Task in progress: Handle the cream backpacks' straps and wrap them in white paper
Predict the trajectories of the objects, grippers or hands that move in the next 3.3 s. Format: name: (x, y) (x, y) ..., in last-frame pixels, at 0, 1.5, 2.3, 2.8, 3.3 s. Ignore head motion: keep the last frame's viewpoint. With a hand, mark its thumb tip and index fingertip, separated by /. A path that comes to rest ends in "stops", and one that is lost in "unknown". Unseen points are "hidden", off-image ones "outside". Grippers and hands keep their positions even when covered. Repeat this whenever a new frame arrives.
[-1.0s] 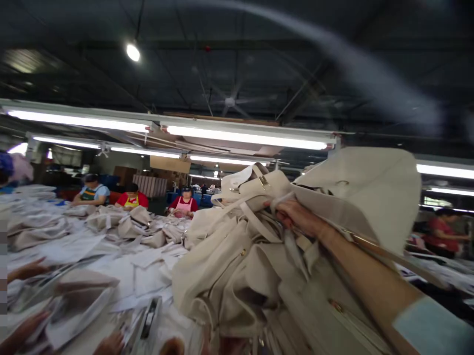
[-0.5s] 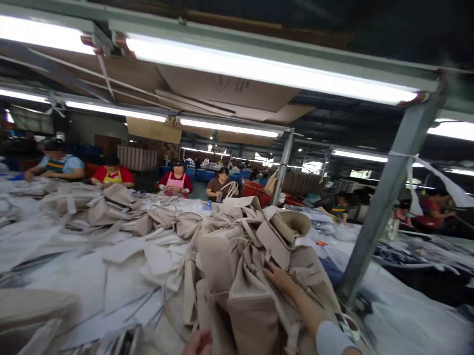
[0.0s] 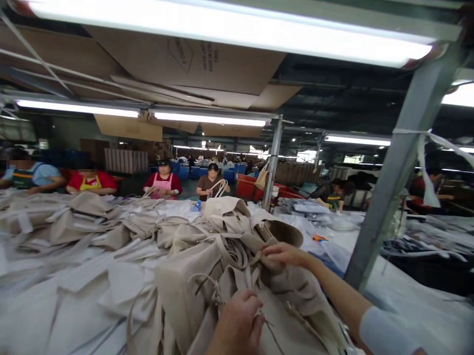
bunch of cream backpacks: (230, 276) (248, 267) stops
cream backpack with gold zipper: (293, 320) (272, 305) (279, 298) stops
yellow-handled pliers: hidden hidden outside (342, 322) (310, 297)
left hand: (257, 320)/(267, 312) (249, 267)/(253, 263) (264, 256)/(253, 262) (269, 242)/(250, 242) unknown

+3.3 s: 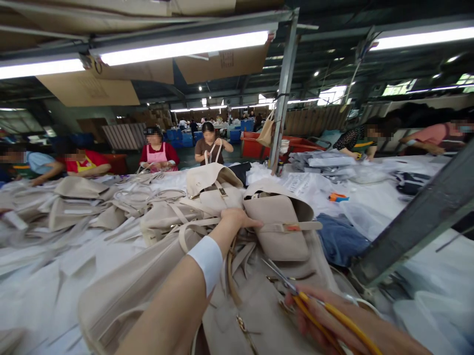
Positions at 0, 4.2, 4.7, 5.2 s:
cream backpack with gold zipper: (256, 316) outside (279, 343) (284, 319)
cream backpack with buckled flap: hidden outside (208, 297) (212, 337)
right hand: (302, 305)/(299, 319) outside unknown

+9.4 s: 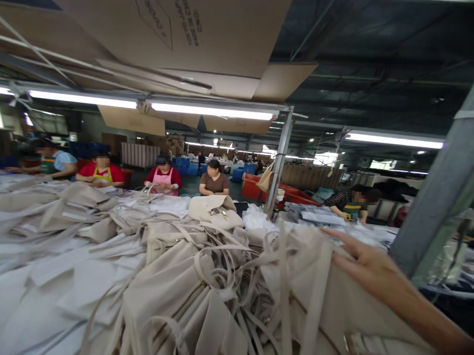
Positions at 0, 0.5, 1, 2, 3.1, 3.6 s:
cream backpack with gold zipper: (326, 291) (288, 267) (269, 256) stops
cream backpack with buckled flap: (215, 335) outside outside outside outside outside

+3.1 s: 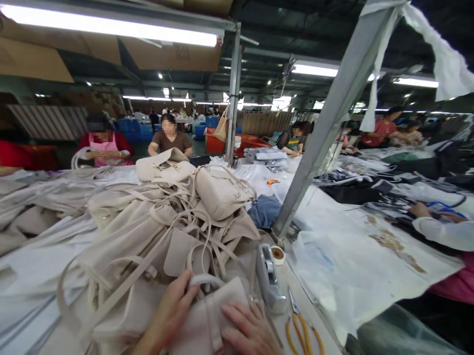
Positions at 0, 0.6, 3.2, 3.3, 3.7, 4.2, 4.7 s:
cream backpack with buckled flap: (211, 320) (226, 312) (219, 322) (220, 321) (222, 319) (227, 320) (222, 327)
left hand: (197, 286)/(195, 293) (200, 306)/(198, 297) (183, 307)/(185, 302) (181, 310)/(182, 307) (193, 307)/(192, 297) (203, 329)/(215, 333) (202, 327)/(201, 322)
right hand: (225, 352)/(224, 335) (257, 333)/(248, 322) unknown

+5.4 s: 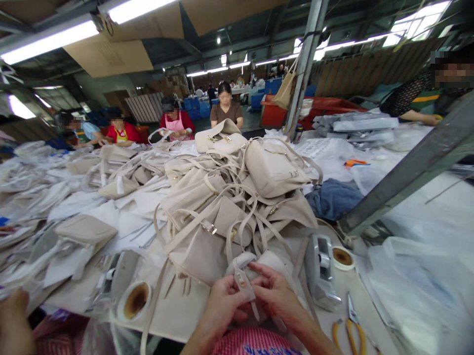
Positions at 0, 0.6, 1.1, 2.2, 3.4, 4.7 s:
left hand: (253, 293)/(249, 288) (253, 295)/(253, 280) (256, 302)/(256, 282) (251, 300)/(253, 277) (254, 297)/(254, 284) (238, 289)/(242, 300)
right hand: (247, 285)/(246, 265) (254, 293)/(250, 267) (251, 304)/(246, 261) (253, 298)/(248, 278) (245, 290)/(250, 283) (244, 298)/(253, 292)

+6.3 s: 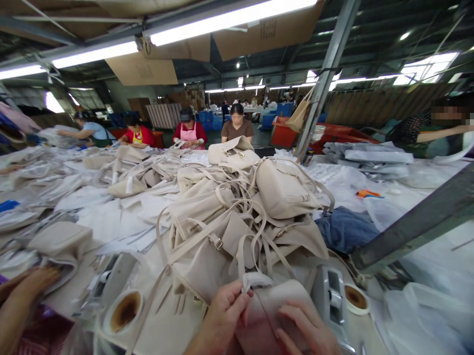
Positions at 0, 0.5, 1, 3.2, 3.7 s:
cream backpack with buckled flap: (276, 316) (258, 294) (252, 307) (206, 307) (202, 311)
left hand: (250, 294)/(252, 304) (242, 276)/(239, 284) (231, 276)/(239, 287) (182, 267)/(174, 280) (179, 270)/(175, 281)
right hand: (280, 331)/(273, 318) (246, 295)/(252, 256) (241, 288)/(240, 256) (232, 316)/(229, 296) (269, 298)/(260, 298)

